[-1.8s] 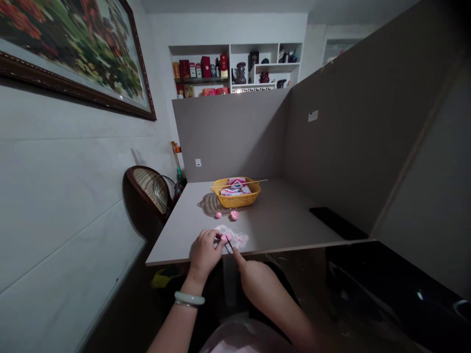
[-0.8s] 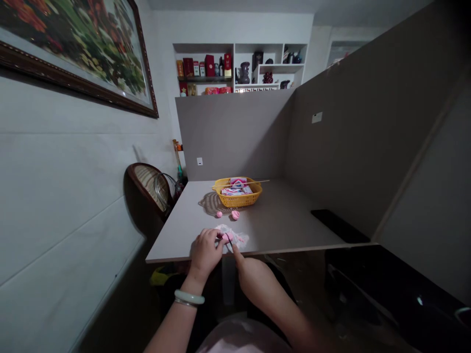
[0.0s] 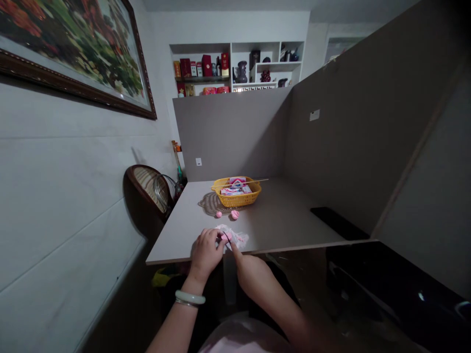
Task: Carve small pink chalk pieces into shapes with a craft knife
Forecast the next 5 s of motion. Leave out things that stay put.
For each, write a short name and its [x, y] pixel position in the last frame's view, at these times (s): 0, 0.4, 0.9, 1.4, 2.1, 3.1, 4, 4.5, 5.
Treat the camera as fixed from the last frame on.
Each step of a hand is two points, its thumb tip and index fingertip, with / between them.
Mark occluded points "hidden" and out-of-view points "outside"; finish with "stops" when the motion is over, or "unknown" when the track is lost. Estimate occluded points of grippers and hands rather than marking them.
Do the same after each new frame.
craft knife with yellow handle and black blade: [232, 244] [234, 247] [233, 245] [231, 242] [232, 242] [237, 246] [236, 247] [239, 250] [240, 253]
right hand: [243, 266]/[231, 241] [248, 270]/[235, 245] [245, 267]/[233, 243] [244, 264]/[232, 239] [245, 261]/[233, 238] [247, 267]/[239, 247] [248, 266]/[237, 245] [259, 275]/[242, 251] [255, 276]/[239, 252]

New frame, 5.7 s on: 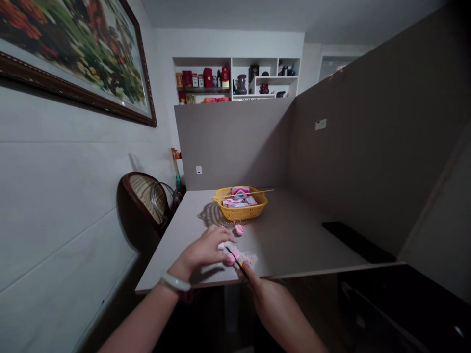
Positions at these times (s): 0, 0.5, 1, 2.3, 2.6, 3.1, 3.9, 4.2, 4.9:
craft knife with yellow handle and black blade: [241, 266] [243, 272] [248, 275] [248, 276] [239, 266] [239, 266] [237, 264] [247, 275] [242, 269]
left hand: [229, 264]/[237, 248] [232, 271]/[239, 258] [232, 270]/[238, 258] [231, 268]/[237, 256] [231, 267]/[237, 255] [231, 265]/[237, 255] [230, 263]/[235, 253] stops
right hand: [257, 290]/[240, 262] [264, 300]/[246, 269] [265, 300]/[244, 269] [265, 297]/[244, 268] [258, 288]/[240, 260] [260, 294]/[241, 262] [255, 287]/[238, 257] [264, 299]/[246, 266] [259, 289]/[240, 260]

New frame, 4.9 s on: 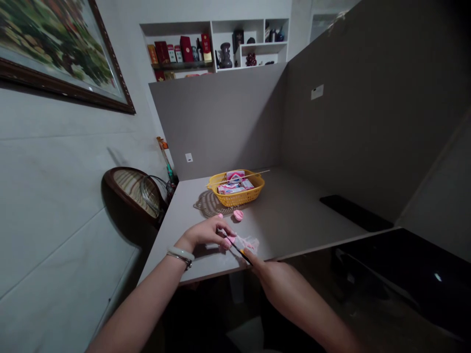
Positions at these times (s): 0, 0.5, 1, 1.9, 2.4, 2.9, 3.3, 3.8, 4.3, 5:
craft knife with yellow handle and black blade: [244, 254] [247, 258] [236, 246] [242, 262] [245, 261] [238, 251] [246, 264] [244, 263] [238, 254] [247, 265]
left hand: [229, 248]/[233, 238] [231, 250]/[235, 239] [229, 243]/[230, 227] [228, 247]/[227, 245] stops
right hand: [262, 272]/[241, 246] [267, 281]/[245, 250] [251, 263]/[236, 240] [268, 295]/[241, 259] [271, 289]/[243, 257] [259, 276]/[238, 248] [274, 294]/[246, 259] [270, 298]/[242, 259] [265, 286]/[240, 254] [272, 293]/[245, 259]

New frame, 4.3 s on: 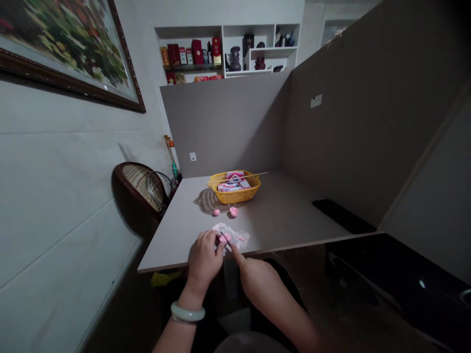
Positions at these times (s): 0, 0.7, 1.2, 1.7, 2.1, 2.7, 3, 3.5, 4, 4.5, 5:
craft knife with yellow handle and black blade: [231, 246] [238, 256] [235, 251] [230, 244] [230, 245] [237, 257] [229, 244] [232, 247] [235, 254] [238, 258] [229, 244]
right hand: [252, 274]/[233, 246] [257, 281]/[236, 252] [255, 275]/[236, 249] [250, 268]/[234, 245] [247, 270]/[233, 246] [255, 278]/[237, 253] [247, 267]/[232, 244] [249, 269]/[233, 246] [253, 274]/[235, 250] [255, 277]/[237, 253] [245, 264]/[230, 243]

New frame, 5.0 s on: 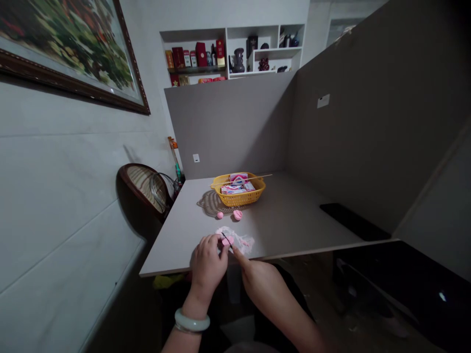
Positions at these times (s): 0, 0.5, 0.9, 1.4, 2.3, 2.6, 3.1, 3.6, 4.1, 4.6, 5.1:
craft knife with yellow handle and black blade: [233, 248] [232, 246] [239, 255] [233, 247] [236, 251] [241, 259] [233, 246] [231, 246] [233, 248] [235, 250] [237, 253]
right hand: [250, 269]/[233, 247] [249, 268]/[234, 247] [255, 277]/[239, 253] [252, 270]/[237, 249] [253, 274]/[237, 249] [259, 279]/[240, 254] [248, 265]/[234, 246] [248, 265]/[234, 244] [252, 268]/[236, 248] [253, 271]/[236, 250] [257, 275]/[239, 252]

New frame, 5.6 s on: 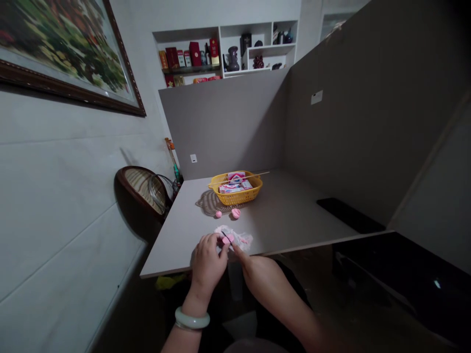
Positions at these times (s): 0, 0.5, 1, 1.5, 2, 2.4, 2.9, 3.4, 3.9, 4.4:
left hand: [224, 242]/[223, 241] [226, 241]/[225, 240] [227, 242]/[225, 241] [225, 240]/[224, 240] [223, 240]/[224, 235] [227, 244]/[234, 237] [226, 244]/[230, 237] [225, 244]/[226, 233] [223, 241]/[222, 240] [224, 242]/[223, 242]

